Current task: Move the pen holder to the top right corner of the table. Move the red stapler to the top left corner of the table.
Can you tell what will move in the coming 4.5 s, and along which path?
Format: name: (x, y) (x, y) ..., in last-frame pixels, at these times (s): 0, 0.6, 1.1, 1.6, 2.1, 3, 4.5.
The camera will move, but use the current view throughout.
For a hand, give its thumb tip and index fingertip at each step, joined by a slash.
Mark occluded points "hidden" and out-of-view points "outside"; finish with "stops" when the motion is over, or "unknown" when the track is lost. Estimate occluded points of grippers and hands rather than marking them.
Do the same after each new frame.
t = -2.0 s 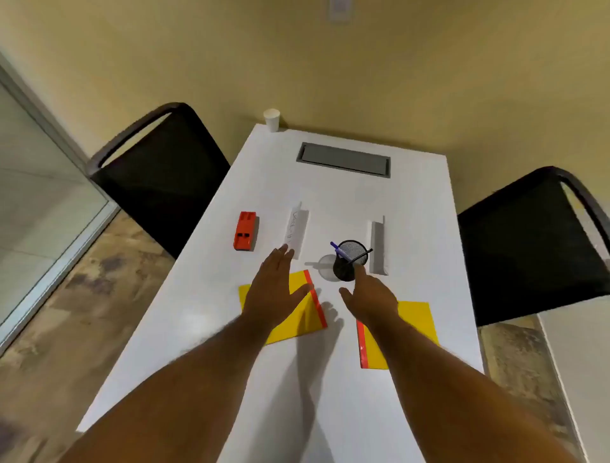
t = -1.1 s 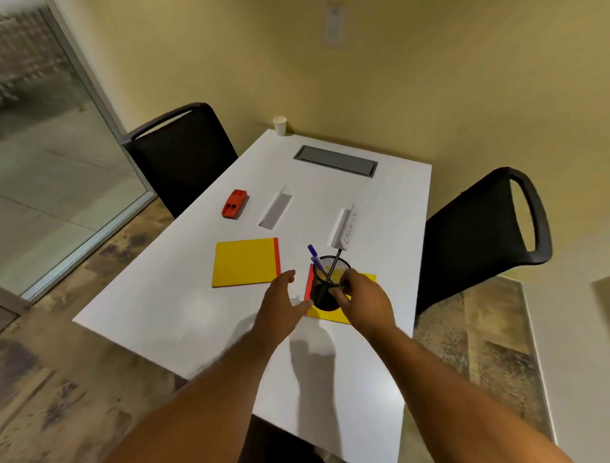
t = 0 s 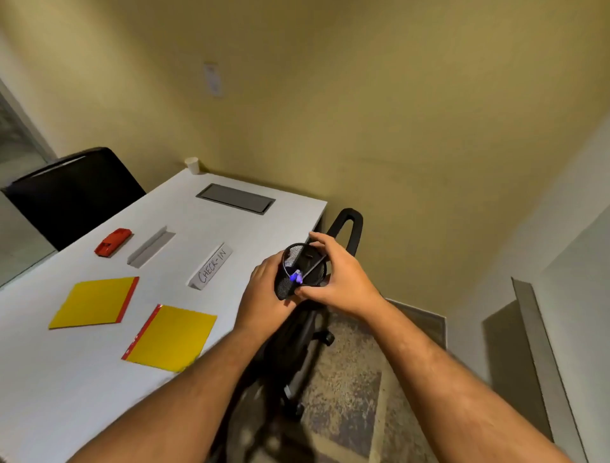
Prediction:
black mesh pen holder: (302, 268) (323, 200) (319, 186) (308, 194) stops
left hand: (301, 292)/(289, 252) (322, 213)/(313, 186) (308, 198)/(300, 192) (301, 196)/(301, 184) (298, 200)/(298, 189) (245, 253)/(235, 247) outside
right hand: (299, 288)/(309, 234) (323, 206)/(324, 180) (319, 187)/(323, 174) (309, 191)/(312, 180) (314, 190)/(315, 177) (263, 224)/(266, 211) outside

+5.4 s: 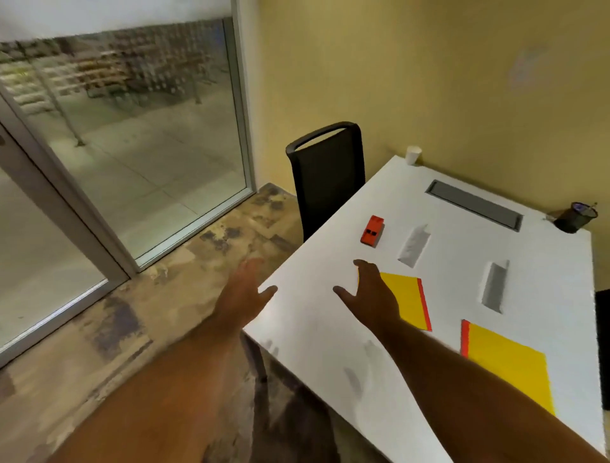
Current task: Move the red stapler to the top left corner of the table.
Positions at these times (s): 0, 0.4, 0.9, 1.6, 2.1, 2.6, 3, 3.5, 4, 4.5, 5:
red stapler: (373, 230) (373, 230) (373, 230) (374, 230) (377, 213) (394, 165) (419, 156) (427, 160) (435, 172) stops
left hand: (276, 285)/(264, 260) (278, 222)/(279, 205) (324, 197)/(329, 185) (367, 215)/(372, 216) (380, 193)/(384, 196) (387, 144)/(389, 146) (409, 143)/(410, 144) (414, 150)/(415, 158) (411, 166)/(413, 170) (414, 164)/(417, 165) (419, 165)/(425, 166)
right hand: (335, 287)/(356, 261) (323, 246)/(352, 235) (353, 221)/(376, 222) (361, 228)/(372, 240) (368, 207)/(384, 217) (385, 163)/(396, 175) (407, 144)/(410, 153) (420, 152)/(423, 160) (431, 164)/(434, 172) (425, 169)/(437, 172) (420, 166)/(435, 169)

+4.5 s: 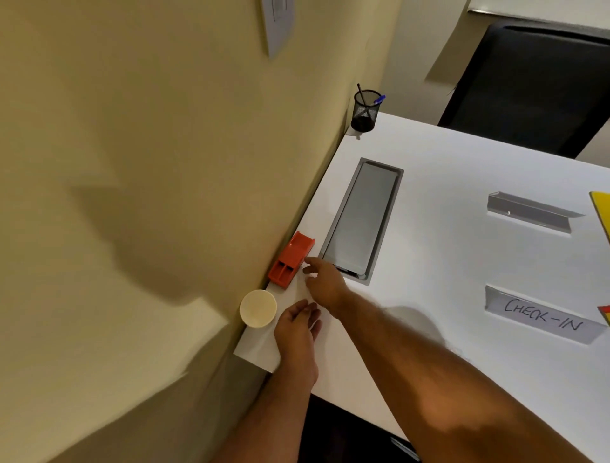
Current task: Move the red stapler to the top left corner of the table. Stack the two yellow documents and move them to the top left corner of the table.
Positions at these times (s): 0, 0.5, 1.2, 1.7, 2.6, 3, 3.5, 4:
yellow notepad with red binding: (606, 314) (606, 314) (606, 314) (606, 314) (606, 314) (606, 314) (606, 314) outside
left hand: (307, 308)/(311, 301) (329, 298)/(323, 284) (392, 302)/(374, 278) outside/(604, 369) outside outside outside outside
right hand: (312, 282)/(308, 259) (351, 298)/(352, 266) (462, 330)/(467, 297) outside outside outside outside outside

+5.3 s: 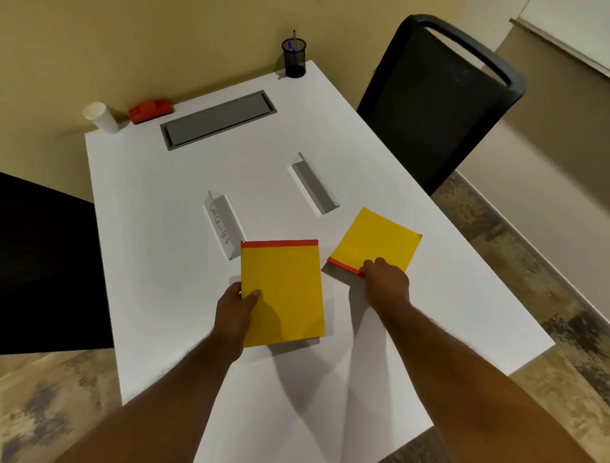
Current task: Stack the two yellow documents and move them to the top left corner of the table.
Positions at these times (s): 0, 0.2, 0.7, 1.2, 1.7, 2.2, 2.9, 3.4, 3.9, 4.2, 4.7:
yellow notepad with red binding: (281, 291) (273, 294) (242, 320) (233, 289) (201, 336) (75, 419) (32, 305) (9, 178) (21, 120) (34, 113) (137, 93)
yellow notepad with red binding: (376, 245) (364, 238) (287, 315) (267, 340) (203, 333) (83, 411) (42, 297) (17, 174) (29, 119) (40, 111) (141, 92)
left hand: (254, 288)/(253, 284) (245, 293)/(245, 288) (224, 320)/(236, 308) (232, 341)/(242, 322) (163, 359)/(166, 327) outside/(6, 429) outside outside outside outside/(1, 102) (90, 80)/(100, 85)
right hand: (372, 282)/(368, 275) (402, 267)/(388, 256) (301, 265)/(314, 278) (268, 269)/(256, 263) (201, 337)/(223, 311) (42, 450)/(93, 411) (10, 338)/(34, 316) outside/(5, 187) outside/(4, 128) outside/(13, 134) (114, 115)/(128, 106)

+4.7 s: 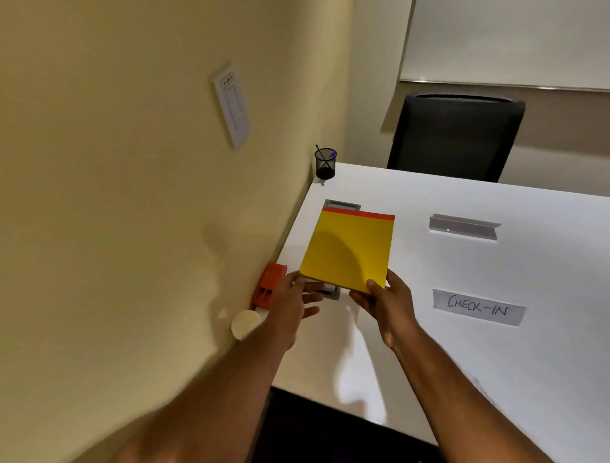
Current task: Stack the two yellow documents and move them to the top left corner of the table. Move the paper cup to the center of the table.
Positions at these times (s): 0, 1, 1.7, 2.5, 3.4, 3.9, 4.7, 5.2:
yellow notepad with red binding: (349, 251) (312, 230) stops
yellow notepad with red binding: (349, 248) (311, 227) stops
white paper cup: (246, 325) hidden (246, 317) (265, 365) (360, 363) (359, 365) (470, 401) outside
white paper cup: hidden hidden hidden (272, 362) (412, 344) (405, 286) stops
left hand: (300, 275)/(310, 272) (293, 263)/(290, 255) (248, 308)/(246, 293) (275, 401)/(253, 349) (393, 393)/(363, 358) (397, 381)/(380, 354) (554, 458)/(499, 404) outside
right hand: (369, 282)/(369, 266) (321, 248)/(334, 242) (252, 313)/(265, 309) (275, 358)/(278, 353) (441, 356)/(437, 356) (423, 296)/(421, 293) (549, 439)/(532, 400) outside

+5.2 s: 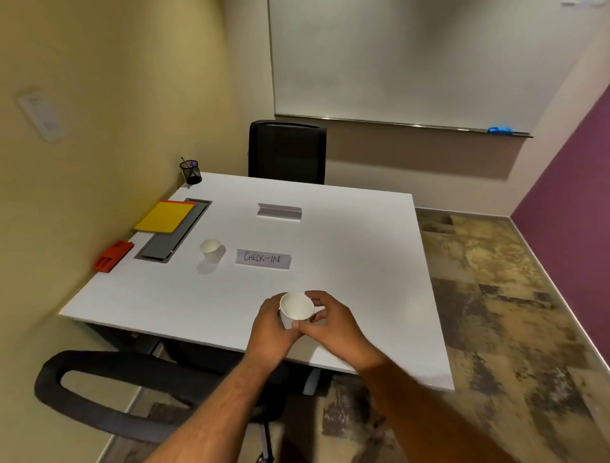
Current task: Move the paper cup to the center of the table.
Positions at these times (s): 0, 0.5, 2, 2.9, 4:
white paper cup: (296, 310) (430, 290) (352, 195) (325, 202) (337, 191)
left hand: (313, 325)/(299, 297) (439, 301)/(425, 283) (350, 212)/(343, 202) (334, 215)/(321, 213) (349, 214)/(329, 207)
right hand: (297, 326)/(306, 295) (425, 308)/(417, 282) (352, 203)/(345, 193) (329, 209)/(315, 197) (351, 195)/(337, 182)

